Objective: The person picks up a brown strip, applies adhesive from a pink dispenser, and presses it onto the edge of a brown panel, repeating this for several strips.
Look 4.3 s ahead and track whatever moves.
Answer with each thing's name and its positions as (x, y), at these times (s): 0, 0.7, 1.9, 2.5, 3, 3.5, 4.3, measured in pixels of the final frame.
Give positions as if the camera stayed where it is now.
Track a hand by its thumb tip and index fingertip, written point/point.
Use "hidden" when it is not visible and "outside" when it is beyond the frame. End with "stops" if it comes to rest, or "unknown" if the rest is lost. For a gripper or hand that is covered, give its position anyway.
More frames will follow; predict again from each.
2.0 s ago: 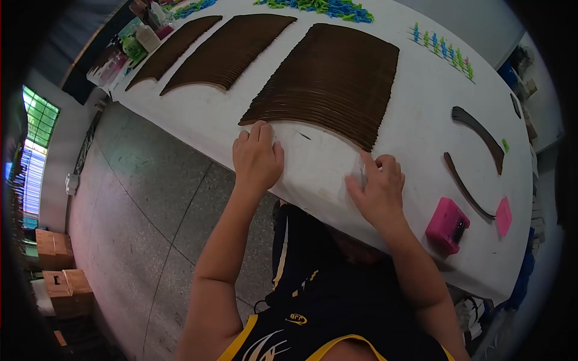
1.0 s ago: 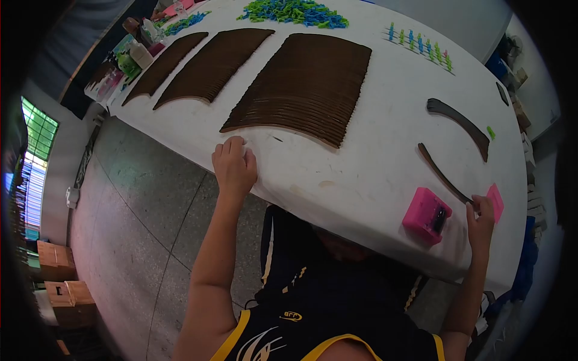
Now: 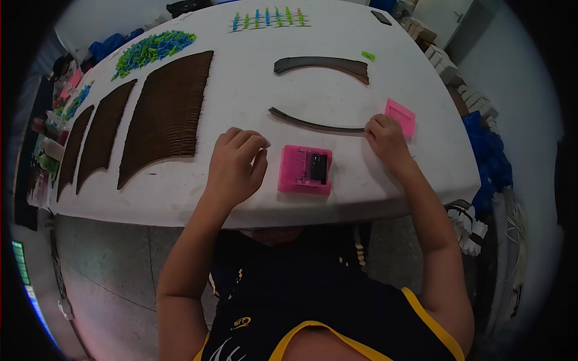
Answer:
curved brown strip: (314, 125) (249, 106) (244, 114) (244, 145) (332, 166) (343, 167) (388, 160)
left hand: (261, 152)/(265, 147) (299, 139)/(304, 138) (284, 151)/(292, 152) (300, 168)/(308, 162) (297, 167)/(310, 161) (300, 164)/(314, 160) (322, 163)/(329, 159)
right hand: (369, 131)/(371, 130) (340, 153)/(339, 148) (325, 164)/(320, 155) (343, 168)/(332, 164) (371, 173)/(363, 170) (419, 183)/(416, 177) (451, 161)/(448, 154)

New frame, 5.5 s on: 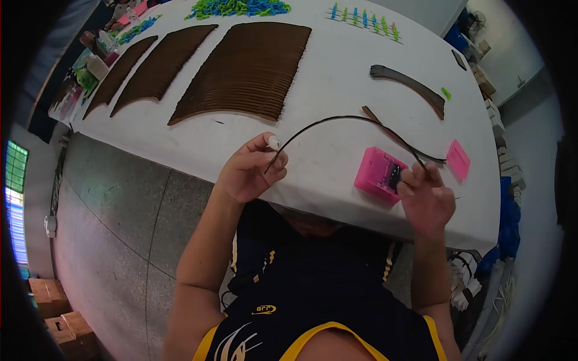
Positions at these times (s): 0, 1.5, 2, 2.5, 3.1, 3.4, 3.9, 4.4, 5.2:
curved brown strip: (350, 116) (219, 121) (218, 120) (221, 114) stops
left hand: (270, 157)/(272, 148) (212, 148)/(214, 143) (213, 144)/(210, 131) (215, 138)/(210, 125) (210, 141)/(205, 131) (196, 140)/(189, 130) (197, 140)/(189, 127) (197, 142)/(189, 134) (312, 132)/(315, 126)
right hand: (438, 194)/(427, 171) (269, 135)/(272, 131) (267, 159)/(268, 140) (262, 156)/(270, 129) (262, 154)/(272, 127) (262, 154)/(271, 129) (263, 154)/(272, 130) (348, 141)/(348, 130) (431, 160)/(433, 158)

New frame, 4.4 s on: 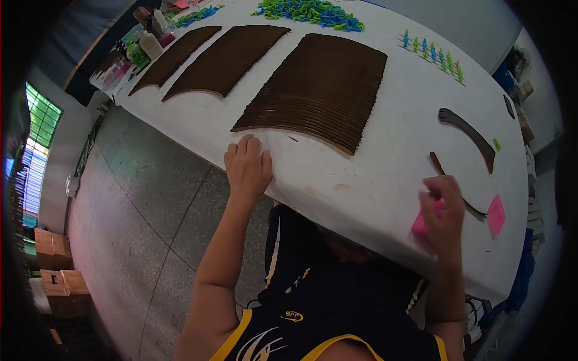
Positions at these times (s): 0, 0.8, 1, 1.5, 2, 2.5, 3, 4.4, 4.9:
curved brown strip: (440, 169) (440, 169) (500, 217) (471, 178) (468, 170) (469, 169) (446, 170) (432, 195) (481, 249)
left hand: (265, 155)/(258, 144) (394, 178)/(399, 174) (432, 193)/(437, 190) (464, 206)/(465, 204) (456, 210)/(459, 212) (455, 211)/(455, 214) (446, 209)/(447, 213) (439, 222)/(448, 223) (441, 222)/(449, 223)
right hand: (424, 195)/(427, 184) (475, 213)/(478, 212) (479, 214)/(483, 214) (482, 228)/(484, 227) (457, 229)/(460, 222) (453, 227)/(455, 220) (456, 230)/(457, 223) (464, 244)/(463, 239) (485, 271)/(485, 267)

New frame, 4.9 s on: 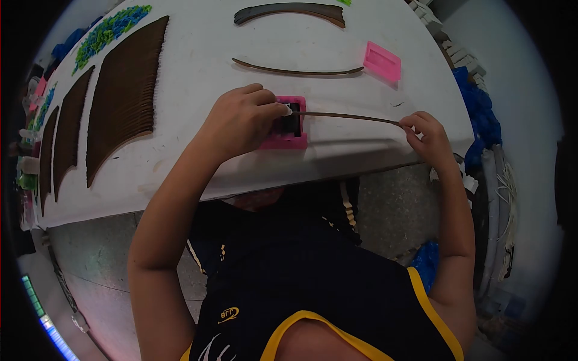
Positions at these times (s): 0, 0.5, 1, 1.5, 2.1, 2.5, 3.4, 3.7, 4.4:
curved brown strip: (316, 114) (324, 112) (384, 77) (330, 97) (168, 93) (127, 142) (110, 160) (115, 156) (113, 156)
left hand: (270, 117)/(282, 111) (273, 114)/(286, 110) (304, 110)/(310, 103) (244, 121)/(247, 110) (137, 177)/(133, 169) (105, 218)/(102, 212) (106, 183)/(109, 174) (115, 190)/(112, 184) (115, 182)/(108, 174)
right hand: (408, 129)/(404, 123) (415, 126)/(411, 120) (465, 68)/(461, 58) (432, 91)/(430, 86) (295, 115)/(287, 109) (190, 128)/(184, 111) (141, 153)/(140, 148) (152, 151)/(151, 147) (154, 177)/(149, 151)

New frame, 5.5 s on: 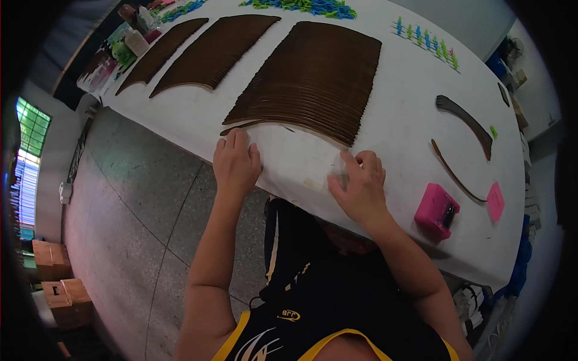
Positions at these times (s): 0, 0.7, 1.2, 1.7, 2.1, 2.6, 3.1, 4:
curved brown strip: (453, 175) (453, 175) (453, 175) (451, 175) (461, 177) (435, 150) (451, 141) (449, 138)
left hand: (252, 147)/(246, 136) (251, 147)/(244, 132) (492, 282)/(506, 291) (496, 330)/(508, 332) (482, 255)/(492, 248) (461, 197)/(467, 196) (459, 196)/(461, 200) (456, 191)/(456, 197)
right hand: (334, 179)/(344, 156) (467, 192)/(470, 182) (478, 205)/(482, 197) (478, 202)/(479, 199) (485, 205)/(488, 203) (476, 219)/(477, 213) (458, 214)/(461, 209) (455, 212)/(458, 205)

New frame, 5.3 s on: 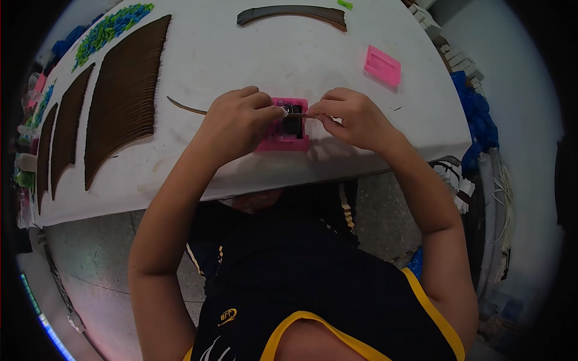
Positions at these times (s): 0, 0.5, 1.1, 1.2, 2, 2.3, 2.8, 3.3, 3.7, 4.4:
curved brown strip: (201, 112) (313, 116) (321, 116) (321, 116) (375, 77) (334, 101) (195, 117) (116, 158) (109, 170) (109, 166)
left hand: (268, 121)/(277, 114) (273, 119)/(285, 113) (272, 117)/(286, 113) (272, 118)/(288, 113) (307, 116)/(312, 106) (251, 116)/(259, 105) (133, 178)/(128, 168) (94, 212)/(92, 209) (102, 192)/(103, 180) (113, 191)/(108, 184)
right hand: (325, 117)/(312, 114) (401, 128)/(395, 123) (408, 130)/(403, 124) (409, 130)/(404, 123) (452, 63)/(447, 54) (427, 99)/(424, 95) (359, 114)/(346, 94) (185, 132)/(182, 119) (150, 158)/(151, 151) (156, 158)/(152, 145)

